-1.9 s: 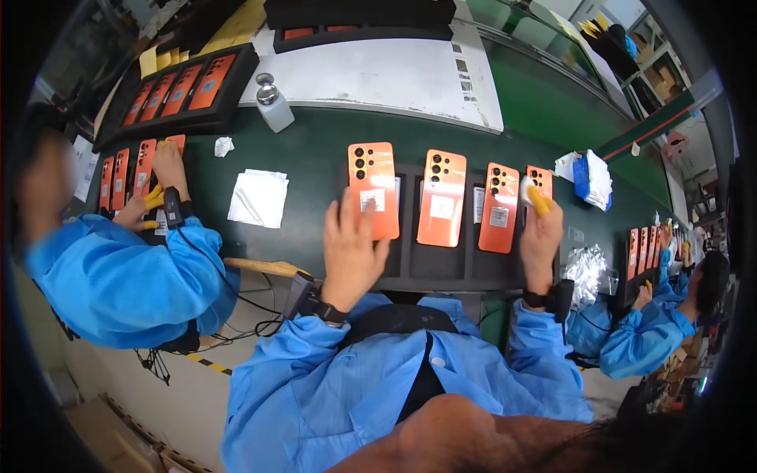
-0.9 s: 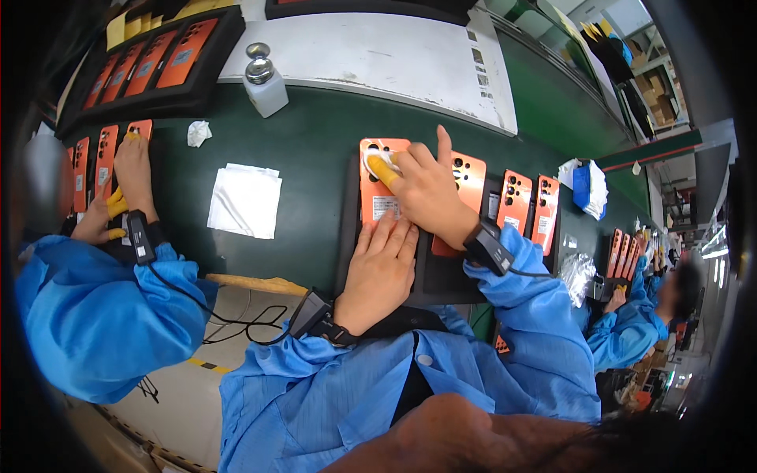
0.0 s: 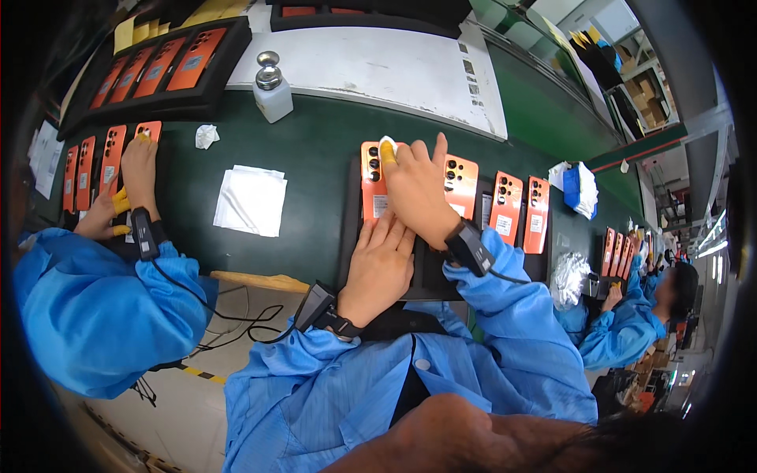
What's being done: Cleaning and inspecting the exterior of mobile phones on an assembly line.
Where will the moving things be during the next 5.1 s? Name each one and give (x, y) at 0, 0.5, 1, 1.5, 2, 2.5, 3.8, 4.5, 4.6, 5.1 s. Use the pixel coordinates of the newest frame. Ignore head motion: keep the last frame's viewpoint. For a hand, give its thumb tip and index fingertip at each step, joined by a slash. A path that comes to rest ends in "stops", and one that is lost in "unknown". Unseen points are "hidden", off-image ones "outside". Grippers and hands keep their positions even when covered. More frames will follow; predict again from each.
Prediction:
small white cleaning cloth: (387, 144) (391, 164) (393, 151) (458, 200) (448, 253) (453, 271) (442, 271) (441, 265) (439, 260) (541, 229)
left hand: (409, 260)/(414, 227) (408, 258)/(415, 227) (403, 255)/(409, 225) (400, 251)/(404, 228) (434, 255)/(435, 244) (440, 262)/(440, 264) (439, 270)/(442, 261) (437, 264)/(436, 239) (436, 261)/(433, 235) (490, 284)/(490, 261)
right hand: (395, 180)/(393, 161) (397, 196)/(397, 188) (402, 179)/(399, 167) (473, 207)/(456, 194) (462, 251)/(445, 245) (457, 277)/(463, 254) (452, 267)/(453, 253) (450, 272)/(456, 261) (448, 276)/(454, 266) (534, 242)/(540, 236)

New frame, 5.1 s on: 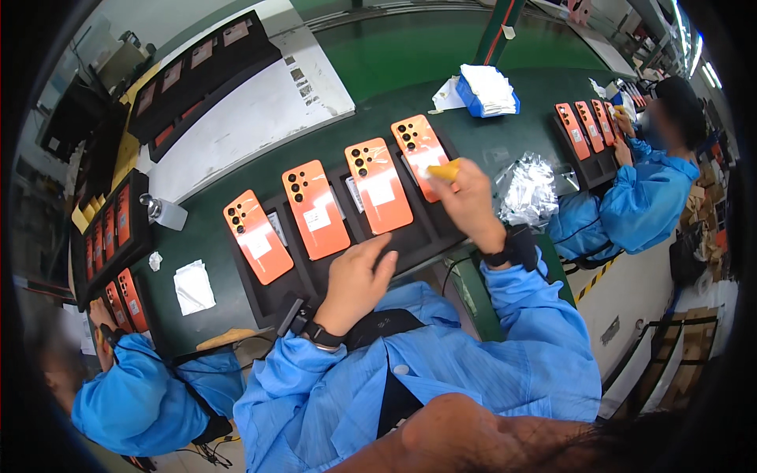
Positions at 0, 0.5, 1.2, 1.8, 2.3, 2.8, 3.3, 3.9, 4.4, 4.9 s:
small white cleaning cloth: (427, 169) (414, 155) (391, 139) (410, 123) (397, 144) (356, 157) (360, 150) (379, 167) (308, 195) (300, 185)
left hand: (394, 259)/(385, 236) (452, 248)/(448, 212) unknown
right hand: (429, 187)/(431, 177) (423, 166)/(411, 158) (411, 149)/(397, 143) (422, 137)/(413, 130) (412, 154)/(399, 147) (372, 168)/(368, 167) (377, 160)/(366, 156) (383, 173)/(380, 168) (320, 206)/(318, 200) (307, 192)/(309, 187)

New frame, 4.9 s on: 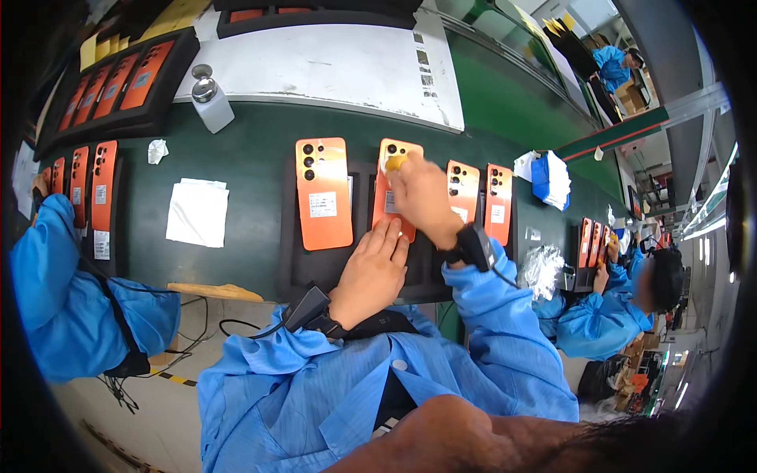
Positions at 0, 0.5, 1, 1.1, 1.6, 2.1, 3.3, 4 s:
small white cleaning cloth: (388, 166) (393, 165) (408, 167) (402, 145) (377, 146) (306, 137) (331, 151) (375, 127)
left hand: (404, 271)/(406, 240) (405, 271)/(407, 240) (405, 270)/(407, 240) (404, 269)/(406, 240) (404, 273)/(408, 241) (382, 268)/(376, 235) (383, 266)/(379, 233) (364, 264)/(366, 236)
right hand: (392, 178)/(395, 173) (393, 171)/(398, 174) (405, 170)/(412, 167) (405, 155)/(412, 154) (379, 164)/(384, 157) (314, 153)/(320, 148) (331, 160)/(339, 153) (376, 137)/(383, 135)

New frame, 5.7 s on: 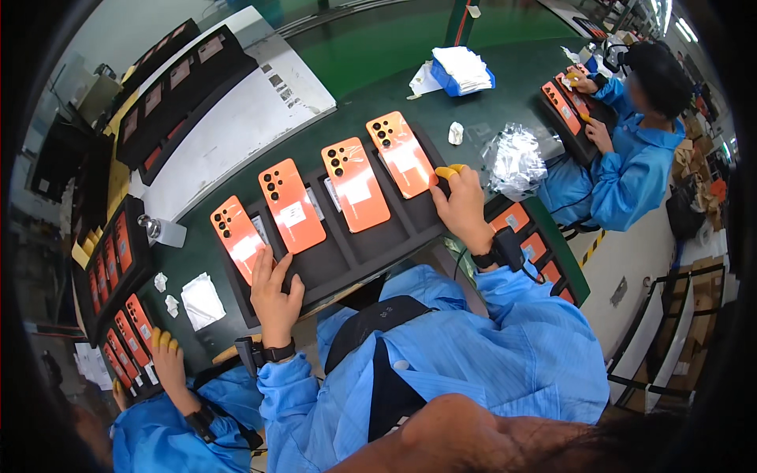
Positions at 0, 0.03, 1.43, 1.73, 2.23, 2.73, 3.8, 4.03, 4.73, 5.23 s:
clear plastic protective film: (401, 154) (401, 154) (401, 154) (401, 154) (403, 146) (399, 107) (276, 230) (298, 229) (332, 214) (399, 222)
clear plastic protective film: (356, 184) (356, 184) (356, 184) (356, 184) (356, 184) (356, 184) (356, 184) (356, 184) (352, 180) (361, 149)
left hand: (294, 281)/(289, 258) (293, 281)/(288, 258) (377, 253)/(375, 228) (429, 242)/(415, 202) (428, 234)/(413, 202) (428, 232)/(414, 198) (285, 237)/(275, 216) (299, 249)/(279, 228) (347, 251)/(349, 231) (374, 248)/(371, 232)
right hand: (438, 186)/(443, 175) (437, 186)/(443, 174) (418, 189)/(420, 188) (417, 192)/(419, 190) (426, 159)/(428, 156) (407, 88)/(409, 86) (371, 231)/(364, 211) (368, 238)/(361, 225) (373, 207)/(375, 205) (373, 122)/(369, 126)

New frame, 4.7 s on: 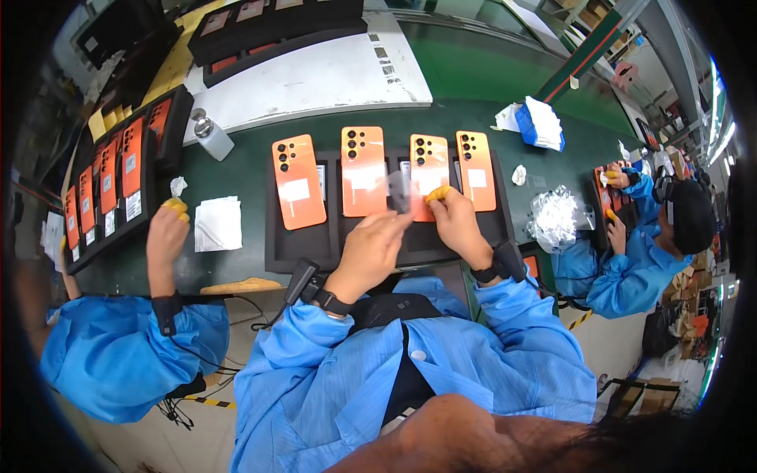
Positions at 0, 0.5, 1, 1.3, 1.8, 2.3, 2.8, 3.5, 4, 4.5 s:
clear plastic protective film: (393, 195) (443, 228) (365, 190) (275, 202) (268, 209) (272, 203) (381, 230) (321, 191) (296, 224) (315, 259)
clear plastic protective film: (428, 173) (444, 150) (386, 140) hidden hidden hidden hidden hidden hidden hidden
left hand: (401, 233)/(409, 216) (417, 242)/(419, 227) (358, 186)/(395, 185) (301, 213)/(313, 200) (288, 234)/(298, 230) (293, 234)/(302, 229) (360, 238)/(362, 228) (322, 219)/(341, 217) (292, 240)/(304, 240) (302, 275)/(310, 276)
right hand: (431, 206)/(432, 204) (462, 132)/(456, 134) (406, 212)/(399, 196) (368, 237)/(367, 224) (374, 221)/(359, 207) (365, 224)/(362, 215) (372, 190)/(377, 187) (342, 271)/(337, 256) (342, 226)/(337, 217) (327, 236)/(315, 225)

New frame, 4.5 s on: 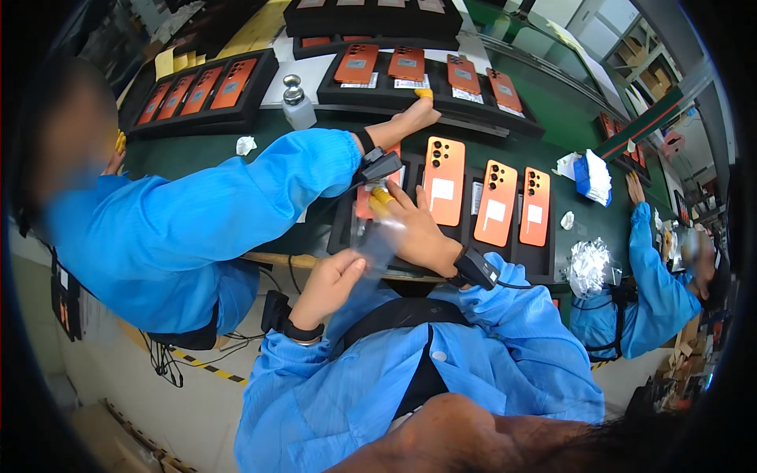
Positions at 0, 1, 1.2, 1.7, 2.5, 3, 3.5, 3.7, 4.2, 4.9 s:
clear plastic protective film: (373, 252) (372, 245) (372, 236) (356, 228) (383, 237) (387, 230) (381, 199) (382, 192) (450, 225) (582, 255)
clear plastic protective film: (378, 171) (378, 171) (378, 171) (378, 171) (380, 168) (437, 132) hidden hidden hidden hidden
left hand: (360, 264)/(365, 267) (356, 267)/(358, 260) (353, 258)/(356, 248) (346, 252)/(346, 248) (364, 241)/(358, 240) (366, 236)/(363, 228) (353, 222)/(364, 221) (371, 234)/(378, 231) (439, 248)/(445, 241) (408, 181)/(407, 163)
right hand: (389, 233)/(379, 219) (365, 235)/(364, 223) (366, 232)/(365, 221) (361, 237)/(359, 233) (390, 194)/(390, 179) (458, 134)/(455, 136) (369, 275)/(371, 263) (390, 270)/(390, 251) (469, 265)/(480, 230) (585, 272)/(609, 264)

